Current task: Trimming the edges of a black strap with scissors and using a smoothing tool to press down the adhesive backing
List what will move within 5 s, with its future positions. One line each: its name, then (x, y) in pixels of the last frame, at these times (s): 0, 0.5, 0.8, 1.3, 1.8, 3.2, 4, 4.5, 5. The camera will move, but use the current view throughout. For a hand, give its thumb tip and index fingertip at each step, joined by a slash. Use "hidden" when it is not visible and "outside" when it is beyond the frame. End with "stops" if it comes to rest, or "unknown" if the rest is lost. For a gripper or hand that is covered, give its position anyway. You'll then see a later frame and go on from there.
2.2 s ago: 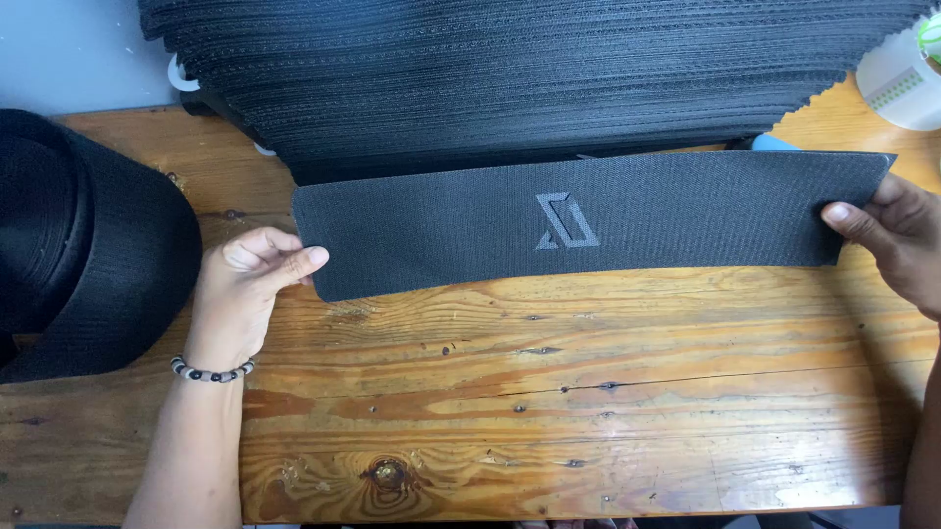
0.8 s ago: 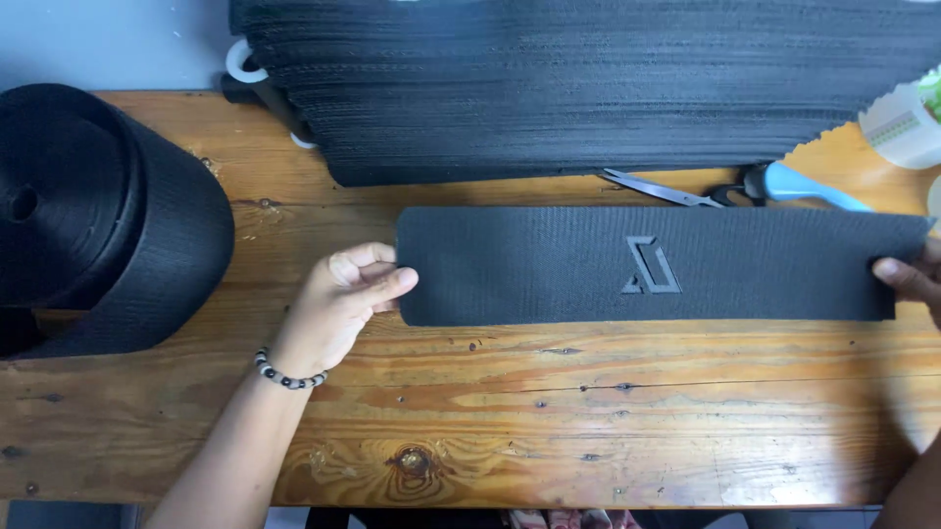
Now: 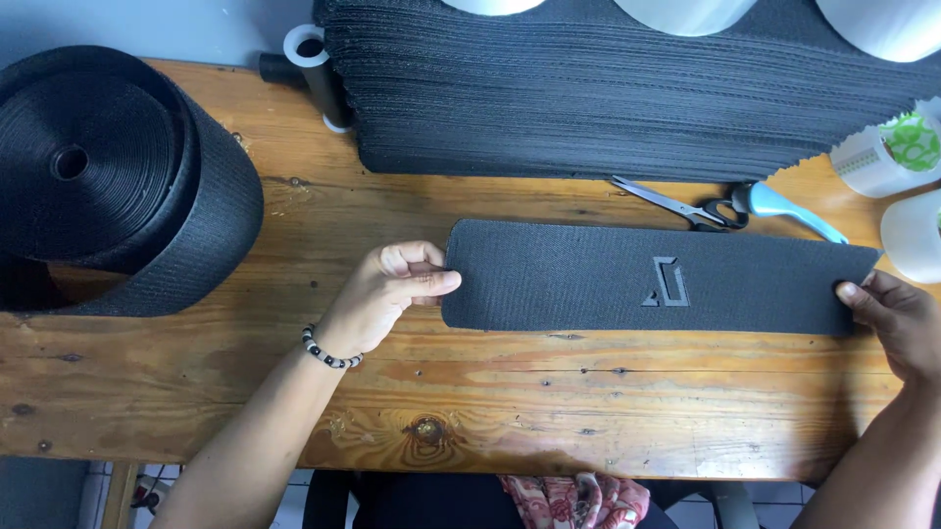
black strap with logo: (662, 281) (659, 279) (656, 277) (636, 286) (614, 326) (509, 353) (492, 366) (505, 372) (502, 366)
left hand: (457, 281)/(441, 284) (456, 279)/(439, 284) (452, 263)/(446, 279) (443, 263)/(433, 282) (435, 268)/(432, 272) (659, 217)/(625, 210) (635, 265)/(612, 268) (610, 285)/(598, 282) (632, 270)/(615, 271)
right hand: (842, 288)/(837, 281) (842, 287)/(841, 286) (838, 286)/(850, 299) (674, 271)/(671, 214) (514, 265)/(514, 267) (651, 316)/(652, 297) (662, 340)/(653, 351) (658, 355)/(668, 367) (670, 343)/(661, 364)

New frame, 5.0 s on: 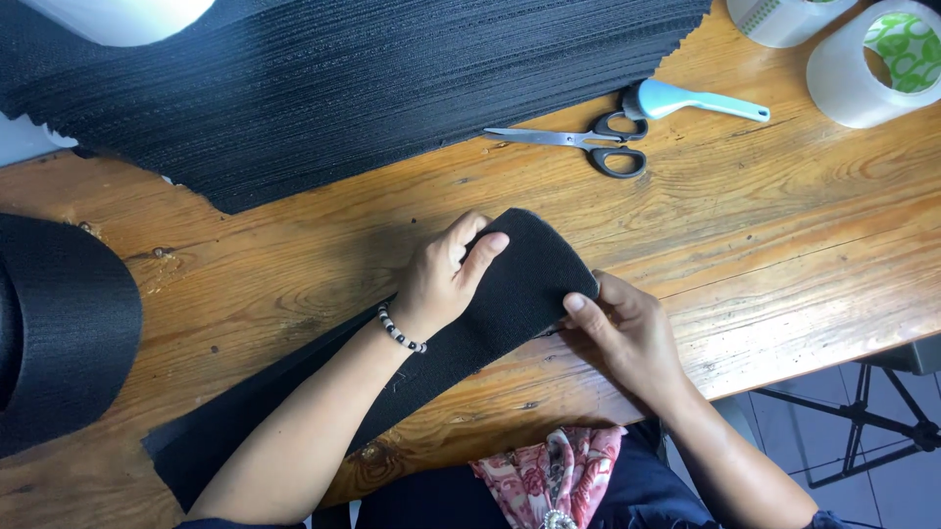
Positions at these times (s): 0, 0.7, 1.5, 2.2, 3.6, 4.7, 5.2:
left hand: (501, 238)/(493, 240) (507, 226)/(499, 246) (516, 254)/(509, 219) (534, 277)/(516, 209) (529, 217)/(541, 216) (528, 222)/(518, 221) (528, 232)/(521, 214)
right hand: (570, 297)/(571, 320) (581, 280)/(570, 310) (540, 335)/(545, 291) (533, 345)/(536, 298) (534, 344)/(534, 300) (539, 347)/(542, 297) (539, 345)/(542, 297)

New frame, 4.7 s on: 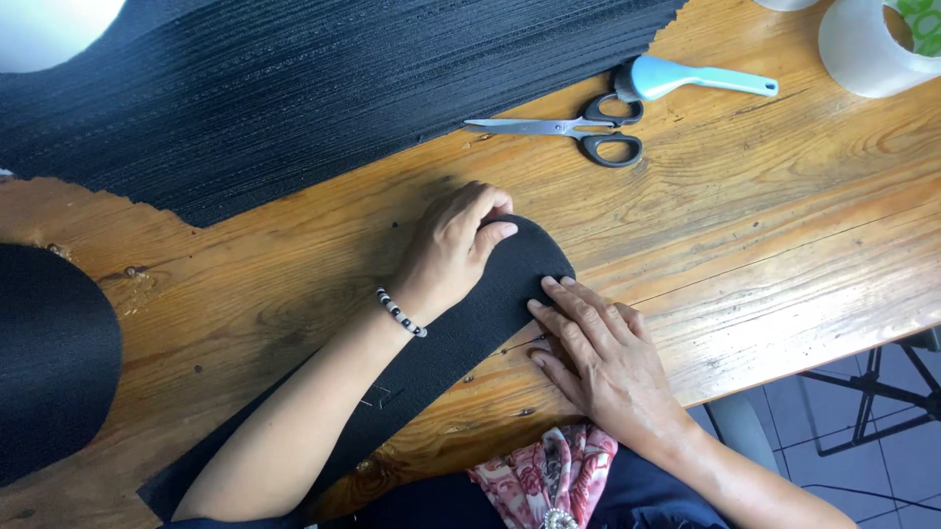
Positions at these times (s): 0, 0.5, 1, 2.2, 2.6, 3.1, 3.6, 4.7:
black strap with logo: (385, 389) (383, 394) (382, 403) (256, 251) (287, 246) (458, 213) (473, 222) (470, 209)
left hand: (515, 221)/(504, 219) (516, 231)/(509, 209) (528, 251)/(511, 251) outside (34, 264)/(20, 192) (251, 316)/(251, 288) (260, 306)/(225, 344) (229, 299)/(247, 308)
right hand: (531, 353)/(533, 301) (531, 351)/(532, 302) (568, 298)/(568, 260) (505, 330)/(512, 253) (570, 254)/(575, 243) (704, 155)/(719, 152) (712, 164)/(724, 153) (717, 154)/(721, 145)

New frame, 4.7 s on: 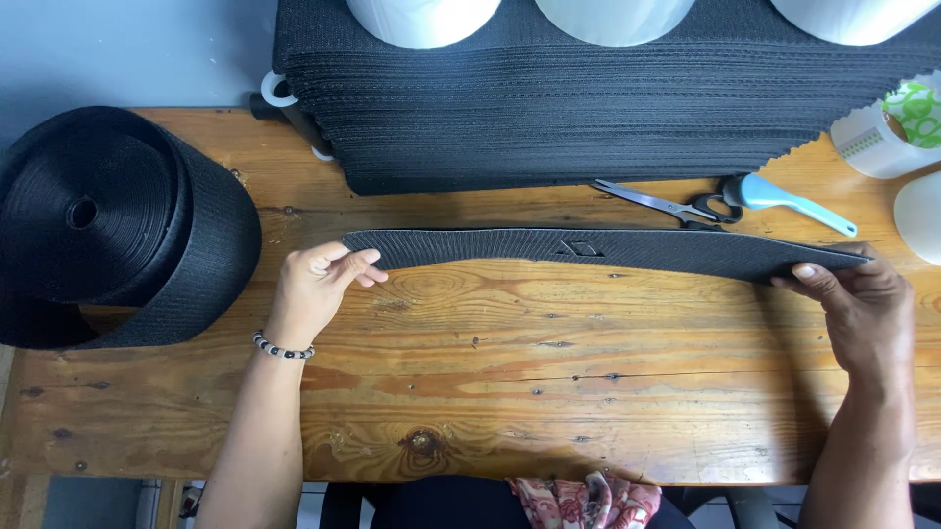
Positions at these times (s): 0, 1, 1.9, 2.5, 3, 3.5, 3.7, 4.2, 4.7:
black strap with logo: (587, 247) (586, 250) (520, 269) (513, 275) (482, 323) (451, 361) (437, 348) stops
left hand: (373, 254)/(377, 268) (369, 254)/(377, 266) (313, 261)/(277, 296) (309, 265)/(264, 298) (253, 347)/(232, 342) (560, 277)/(538, 267) (554, 274)/(514, 287) (552, 264)/(504, 283) (561, 271)/(511, 287)
right hand: (800, 267)/(804, 261) (799, 268)/(806, 263) (743, 287)/(759, 303) (722, 291)/(740, 303) (686, 293)/(743, 303) (603, 296)/(647, 302) (593, 289)/(636, 295) (592, 290)/(631, 301) (590, 293)/(627, 310)

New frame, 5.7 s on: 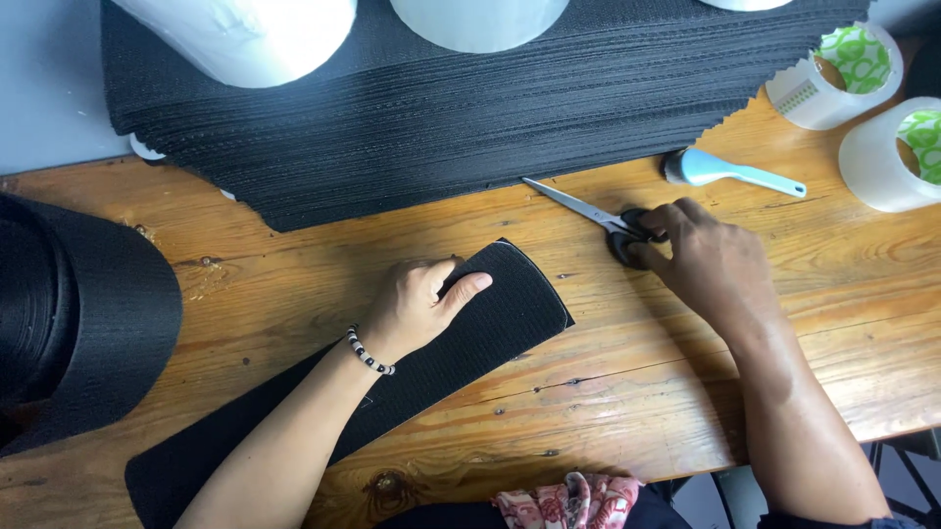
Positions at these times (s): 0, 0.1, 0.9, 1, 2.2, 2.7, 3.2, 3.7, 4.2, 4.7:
black strap with logo: (373, 394) (373, 395) (372, 402) (375, 402) (371, 395) (369, 401) (360, 411) stops
black-handled scissors: (609, 222) (594, 239) (589, 249) (597, 253) (587, 264) (581, 270) (604, 288) (587, 291) (576, 293) (571, 289)
left hand: (484, 281)/(447, 295) (482, 280)/(446, 296) (483, 279)/(452, 289) (484, 281)/(452, 293) (496, 291)/(460, 283) (497, 292)/(454, 286) (478, 284)/(446, 281) (454, 258)/(427, 272) (457, 263)/(426, 269) (452, 273)/(434, 260)
right hand: (637, 252)/(649, 228) (625, 264)/(637, 239) (556, 312)/(555, 274) (550, 309)/(553, 271) (560, 304)/(560, 274) (558, 303)/(562, 280) (591, 325)/(595, 310) (586, 336)/(594, 316) (572, 342)/(584, 316) (573, 348)/(589, 317)

